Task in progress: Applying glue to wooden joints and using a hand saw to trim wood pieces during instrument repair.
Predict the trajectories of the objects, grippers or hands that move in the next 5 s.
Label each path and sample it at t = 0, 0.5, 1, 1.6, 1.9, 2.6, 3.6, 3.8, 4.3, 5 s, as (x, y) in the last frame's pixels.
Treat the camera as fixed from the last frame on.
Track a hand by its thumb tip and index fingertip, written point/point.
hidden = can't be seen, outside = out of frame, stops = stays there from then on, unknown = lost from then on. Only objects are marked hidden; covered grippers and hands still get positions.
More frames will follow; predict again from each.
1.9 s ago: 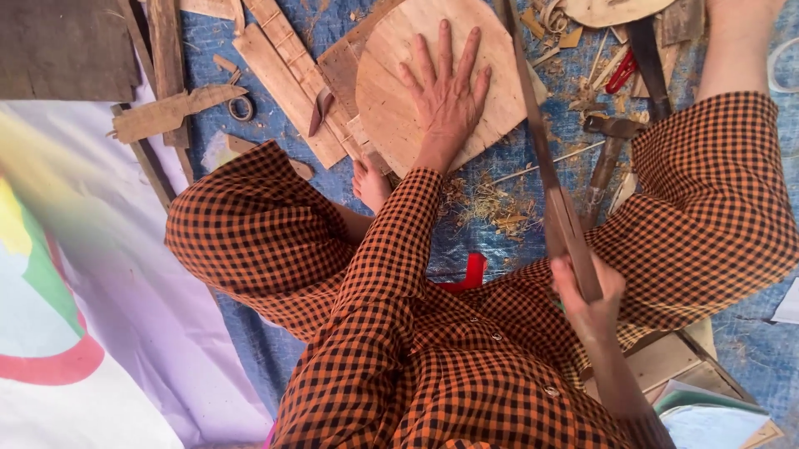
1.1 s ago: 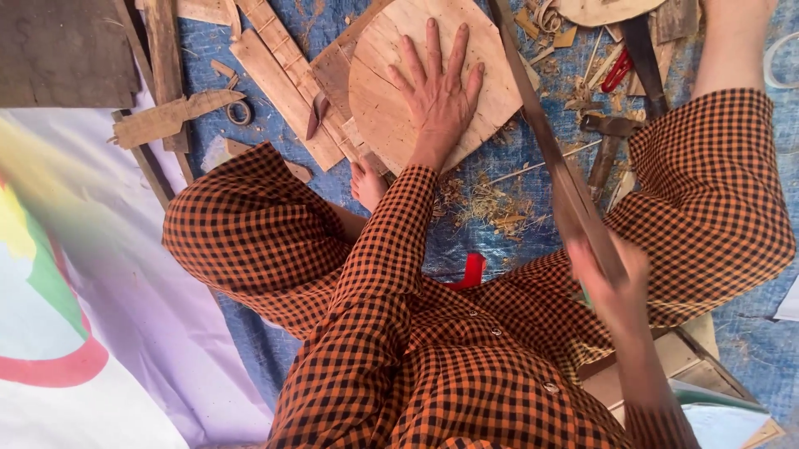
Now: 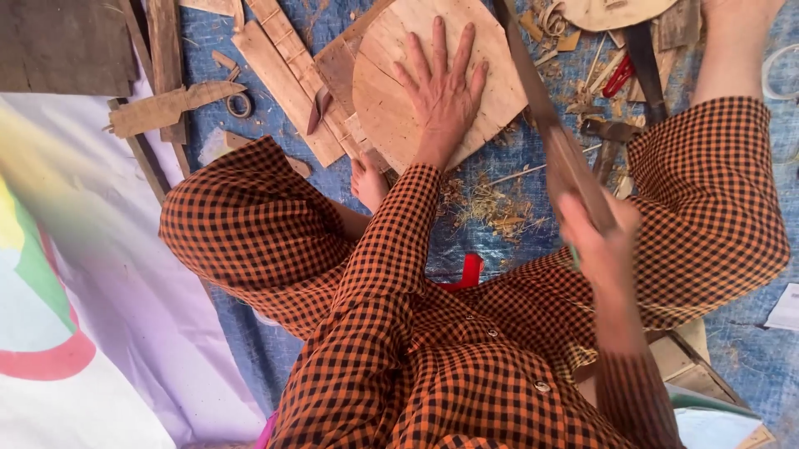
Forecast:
hand saw with wooden handle: (548, 118) (539, 86) (536, 84) (539, 109) (529, 97) (545, 184) (561, 156) (554, 147) (544, 180) (521, 85)
left hand: (487, 66)/(467, 25) (487, 64)/(470, 24) (486, 62)/(469, 22) (482, 60)/(458, 22) (500, 65)/(486, 24) (494, 53)/(476, 15) (468, 111)/(506, 65) (469, 101)/(503, 60) (486, 61)/(471, 21) (485, 60)/(474, 19)
right hand: (562, 203)/(560, 182) (553, 162)/(549, 162) (550, 159)/(552, 161) (528, 191)/(533, 198) (526, 177)/(531, 183) (549, 289)/(553, 292) (579, 264)/(583, 265) (568, 249)/(570, 259) (555, 290)/(559, 297) (526, 172)/(529, 177)

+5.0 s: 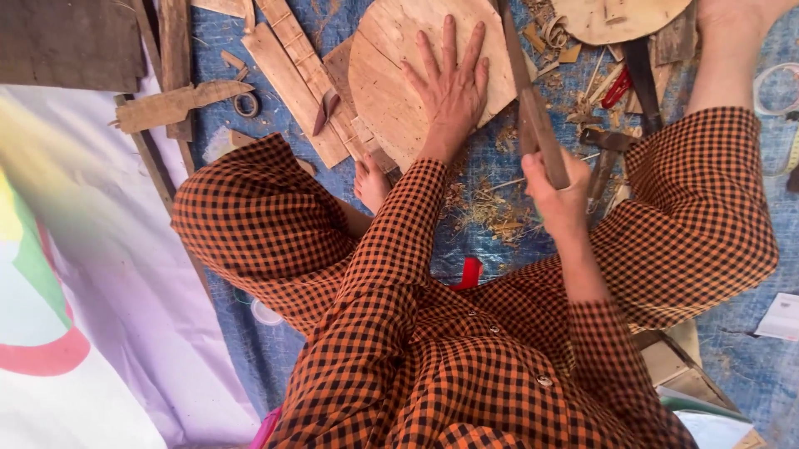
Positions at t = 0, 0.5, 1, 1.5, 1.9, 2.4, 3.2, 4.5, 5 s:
hand saw with wooden handle: (521, 77) (520, 87) (526, 116) (533, 141) (547, 141) (546, 166) (583, 137) (589, 163) (596, 175)
pale rounded wooden board with a straight edge: (433, 75) (434, 75) (436, 68) (438, 64) (435, 73) (433, 78) (447, 63) stops
left hand: (487, 61)/(478, 24) (487, 62)/(478, 25) (489, 57)/(481, 18) (490, 50)/(482, 11) (488, 51)/(477, 13) (476, 73)/(461, 37) (458, 103)/(439, 68) (454, 123)/(463, 73) (455, 130)/(464, 72)
right hand: (524, 159)/(526, 164) (525, 174)/(522, 174) (529, 211)/(527, 213) (536, 253)/(537, 253) (561, 254)/(565, 256) (541, 288)/(546, 260) (584, 231)/(578, 217) (584, 245)/(585, 233) (584, 254)/(586, 238)

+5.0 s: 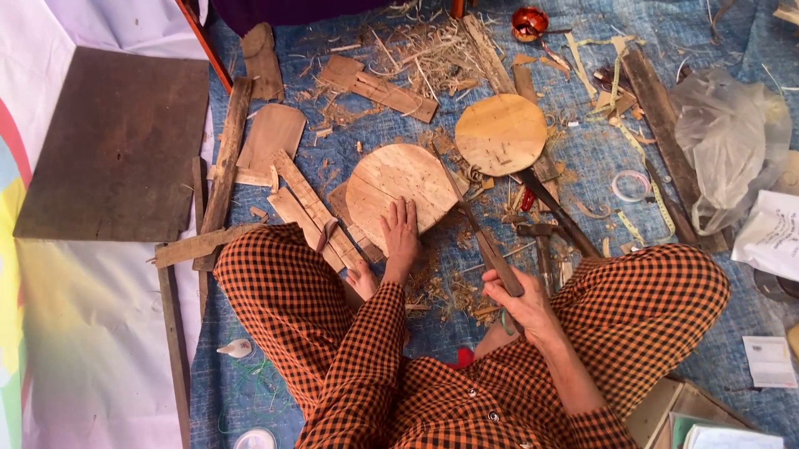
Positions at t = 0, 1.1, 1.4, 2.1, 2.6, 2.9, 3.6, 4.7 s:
hand saw with wooden handle: (476, 228) (480, 223) (476, 225) (472, 210) (473, 217) (472, 208) stops
pale rounded wooden board with a straight edge: (401, 196) (403, 181) (398, 181) (396, 173) (395, 177) (397, 177) (396, 174) (400, 154)
left hand: (409, 238)/(412, 200) (421, 220)/(415, 186) (413, 220)/(411, 186) (418, 216)/(410, 179) (418, 213)/(408, 180) (418, 213)/(408, 181) (418, 164)/(404, 149) (418, 119)/(434, 132)
right hand: (481, 285)/(484, 278) (490, 282)/(488, 277) (488, 281)/(487, 276) (495, 280)/(499, 276) (492, 274)/(495, 268) (495, 273)/(496, 268) (495, 271)/(496, 269) (485, 266)/(490, 271)

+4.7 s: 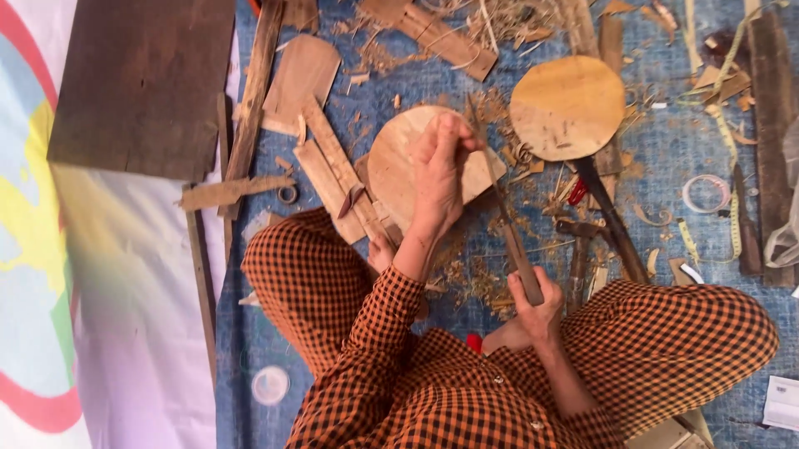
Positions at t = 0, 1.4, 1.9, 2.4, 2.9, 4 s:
left hand: (449, 113)/(468, 129) (443, 130)/(463, 149) (467, 141)/(474, 151) (453, 131)/(465, 147) (468, 160)/(454, 137) (471, 163)/(457, 140)

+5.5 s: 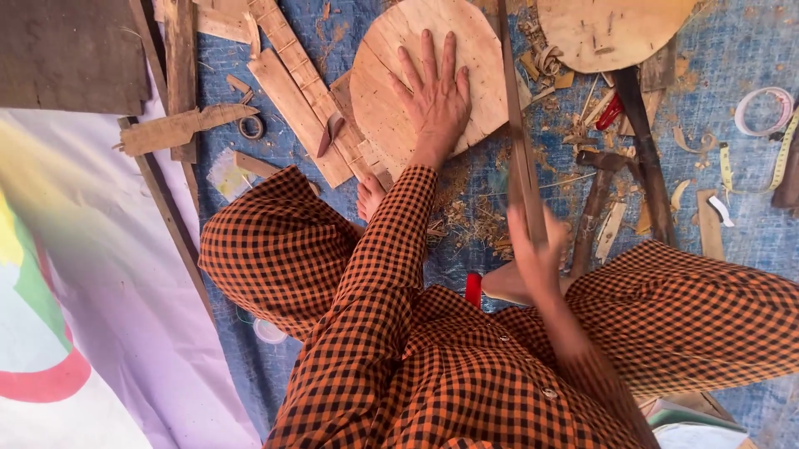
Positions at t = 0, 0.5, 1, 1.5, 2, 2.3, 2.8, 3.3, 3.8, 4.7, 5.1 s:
hand saw with wooden handle: (517, 125) (520, 161) (523, 184) (525, 162) (516, 114) (524, 174) (530, 185) (528, 160) (523, 164) (535, 150) (539, 169)
pale rounded wooden board with a straight edge: (431, 84) (430, 84) (432, 87) (434, 92) (432, 95) (434, 97) (438, 99) (437, 100) (435, 100) (446, 101) (455, 106)
left hand: (466, 69)/(448, 34) (467, 67)/(450, 31) (468, 69)/(453, 34) (466, 70)/(452, 36) (481, 90)/(475, 54) (476, 82)/(468, 48) (480, 81)/(474, 47) (480, 82)/(474, 49) (481, 86)/(473, 52) (477, 86)/(461, 51) (475, 86)/(454, 52)
right hand: (511, 211)/(508, 211) (517, 267)/(519, 267) (521, 287)/(521, 292) (521, 256)/(522, 253) (507, 191)/(513, 192) (522, 276)/(524, 273) (530, 281)/(531, 282) (528, 256)/(528, 260) (523, 263)/(524, 263) (533, 240)/(533, 242) (526, 275)/(528, 270)

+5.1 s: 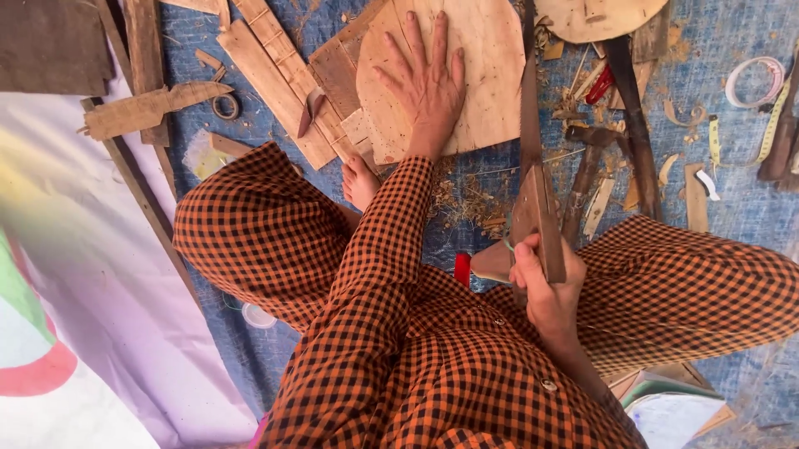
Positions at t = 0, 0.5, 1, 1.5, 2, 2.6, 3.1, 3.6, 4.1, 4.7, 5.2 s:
hand saw with wooden handle: (531, 140) (523, 115) (524, 125) (530, 121) (527, 126) (520, 129) (520, 120) (526, 149) (522, 123) (531, 164) (521, 128)
pale rounded wooden board with a straight edge: (441, 75) (423, 67) (419, 67) (421, 62) (421, 67) (419, 71) stops
left hand: (462, 53)/(439, 16) (457, 55)/(434, 16) (495, 118)/(470, 51) (450, 117)/(465, 63) (464, 117)/(465, 63) (449, 106)/(465, 62) (471, 74)/(463, 35) (469, 68)/(458, 30) (468, 65)/(455, 30) stops
right hand: (518, 251)/(519, 246) (516, 214)/(517, 213) (524, 232)/(526, 229) (529, 226)/(530, 222) (530, 228)/(532, 225) (522, 230)/(521, 231) (516, 220)/(520, 221) (532, 251)/(528, 255) (527, 213)/(528, 215) (540, 280)/(542, 277) (524, 232)/(521, 238)

